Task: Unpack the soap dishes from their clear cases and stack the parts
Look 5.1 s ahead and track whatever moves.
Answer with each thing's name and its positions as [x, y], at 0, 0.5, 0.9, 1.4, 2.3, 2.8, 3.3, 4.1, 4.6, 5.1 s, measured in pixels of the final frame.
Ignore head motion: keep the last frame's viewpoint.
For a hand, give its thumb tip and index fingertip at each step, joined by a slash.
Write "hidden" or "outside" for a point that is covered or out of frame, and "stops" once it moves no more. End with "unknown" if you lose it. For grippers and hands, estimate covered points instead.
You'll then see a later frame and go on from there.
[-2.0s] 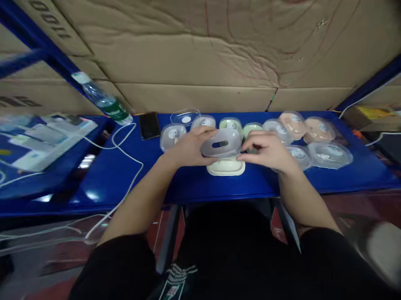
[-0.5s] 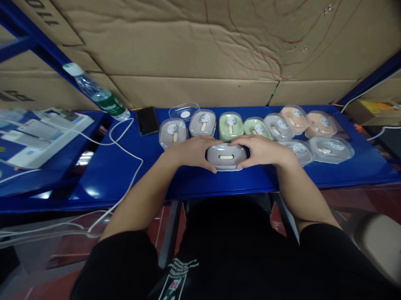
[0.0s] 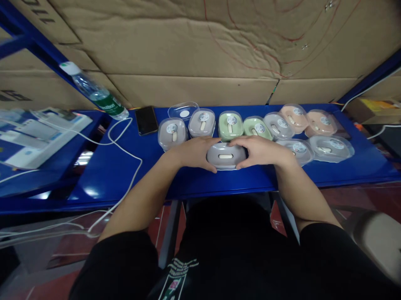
clear lid with round sticker: [184, 111] [184, 111] [184, 111] [183, 110] [191, 76] [225, 138] [224, 143] [225, 149] stops
left hand: [217, 172]/[226, 142] [215, 169]/[222, 143] [216, 169]/[226, 141] [216, 168]/[222, 138] [220, 167]/[218, 133] [221, 149]/[222, 116] [215, 157]/[222, 128] [216, 166]/[225, 138] stops
right hand: [237, 167]/[225, 149] [235, 165]/[225, 149] [229, 150]/[223, 135] [191, 106]/[197, 107] [201, 94]/[210, 90] [239, 120]/[243, 129] [232, 128]/[234, 122] [234, 162]/[222, 139] [235, 167]/[221, 140] [234, 168]/[221, 142]

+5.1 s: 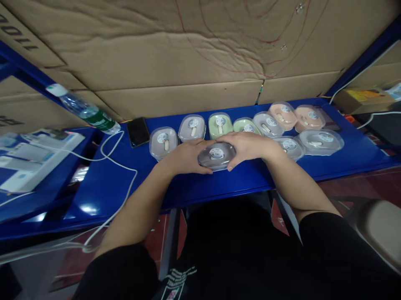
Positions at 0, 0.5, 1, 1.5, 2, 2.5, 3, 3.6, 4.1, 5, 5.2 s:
clear lid with round sticker: [163, 140] [163, 140] [163, 140] [163, 140] [163, 140] [163, 140] [169, 139] [169, 133] [169, 130] [167, 119] [170, 121]
left hand: [212, 170]/[218, 143] [214, 167]/[212, 137] [210, 156]/[201, 130] [210, 153]/[203, 134] [211, 154]/[204, 133] [210, 151]/[204, 133] [183, 136]/[172, 125] [183, 147]/[173, 124] [176, 133]/[163, 122] [160, 118]/[158, 119] [164, 116]/[157, 119]
right hand: [227, 171]/[213, 146] [217, 164]/[209, 130] [214, 165]/[210, 135] [215, 163]/[210, 136] unknown

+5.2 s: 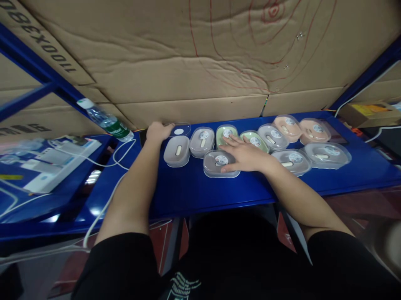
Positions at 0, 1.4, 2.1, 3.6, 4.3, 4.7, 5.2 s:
lilac soap dish shell: [177, 151] [174, 143] [173, 117] [164, 121] [180, 123] [180, 124] [173, 124]
cream soap dish base: [179, 150] [174, 144] [188, 118] [201, 119] [204, 126] stops
left hand: [173, 126]/[167, 128] [177, 156]/[174, 133] [192, 135]/[162, 101] [170, 118]/[165, 118] [187, 126]/[185, 120] [186, 124]/[186, 123] [178, 120]/[182, 123]

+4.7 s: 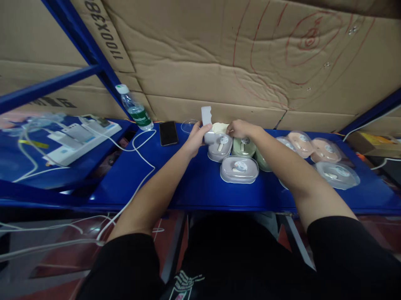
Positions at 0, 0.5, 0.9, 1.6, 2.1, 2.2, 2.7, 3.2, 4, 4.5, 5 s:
lilac soap dish shell: [207, 122] [202, 121] [200, 116] [252, 127] [253, 130] stops
clear lid with round sticker: [221, 142] [221, 142] [221, 142] [221, 142] [221, 142] [221, 142] [221, 142] [224, 142] [220, 140] [203, 117] [195, 122]
left hand: [211, 124]/[208, 123] [204, 119]/[204, 122] [219, 129]/[191, 106] [227, 150]/[222, 139] [212, 131]/[207, 132] [214, 133]/[209, 130] [216, 136]/[212, 129] [226, 152]/[219, 139] [220, 151]/[214, 134] [199, 115]/[198, 118] [190, 124]/[190, 124]
right hand: [232, 135]/[226, 136] [233, 134]/[226, 136] [211, 115]/[212, 116] [256, 128]/[251, 129] [257, 130]/[252, 129] [262, 130]/[260, 126] [258, 133]/[261, 127] [234, 160]/[228, 147] [228, 158]/[226, 152] stops

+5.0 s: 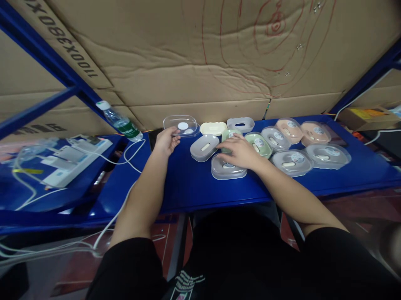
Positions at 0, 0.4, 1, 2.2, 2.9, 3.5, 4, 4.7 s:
lilac soap dish shell: [204, 148] [204, 148] [204, 148] [204, 148] [204, 148] hidden hidden [178, 114]
cream soap dish base: [206, 147] [206, 147] [206, 147] [206, 147] [206, 147] hidden hidden [194, 110]
left hand: [177, 128]/[177, 128] [178, 127]/[171, 126] [188, 137]/[173, 127] [185, 135]/[180, 134] [185, 132]/[178, 129] unknown
right hand: [217, 156]/[214, 151] [216, 158]/[214, 152] [216, 159]/[212, 154] [216, 160]/[212, 155] [217, 160]/[212, 154] [217, 160]/[212, 155] [211, 134]/[211, 133] [199, 112]/[203, 115]

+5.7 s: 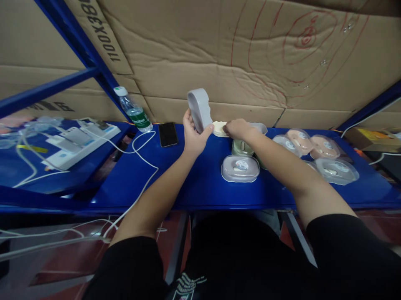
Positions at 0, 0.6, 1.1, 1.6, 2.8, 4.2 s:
lilac soap dish shell: [241, 168] [241, 168] [241, 168] [241, 168] [243, 169] [235, 147]
clear lid with round sticker: [241, 165] [241, 165] [241, 165] [241, 165] [242, 166] [224, 146]
lilac soap dish shell: [200, 110] [208, 116] [247, 114] [253, 125] [260, 124] [260, 124]
left hand: [214, 125]/[191, 105] [219, 134]/[196, 108] [230, 148]/[225, 130] [230, 155]/[230, 143] [230, 185]/[244, 157] [221, 151]/[223, 119]
right hand: [229, 133]/[227, 135] [214, 109]/[216, 117] [252, 118]/[249, 120] [256, 129]/[254, 131] [245, 135]/[243, 140] [222, 158]/[237, 120]

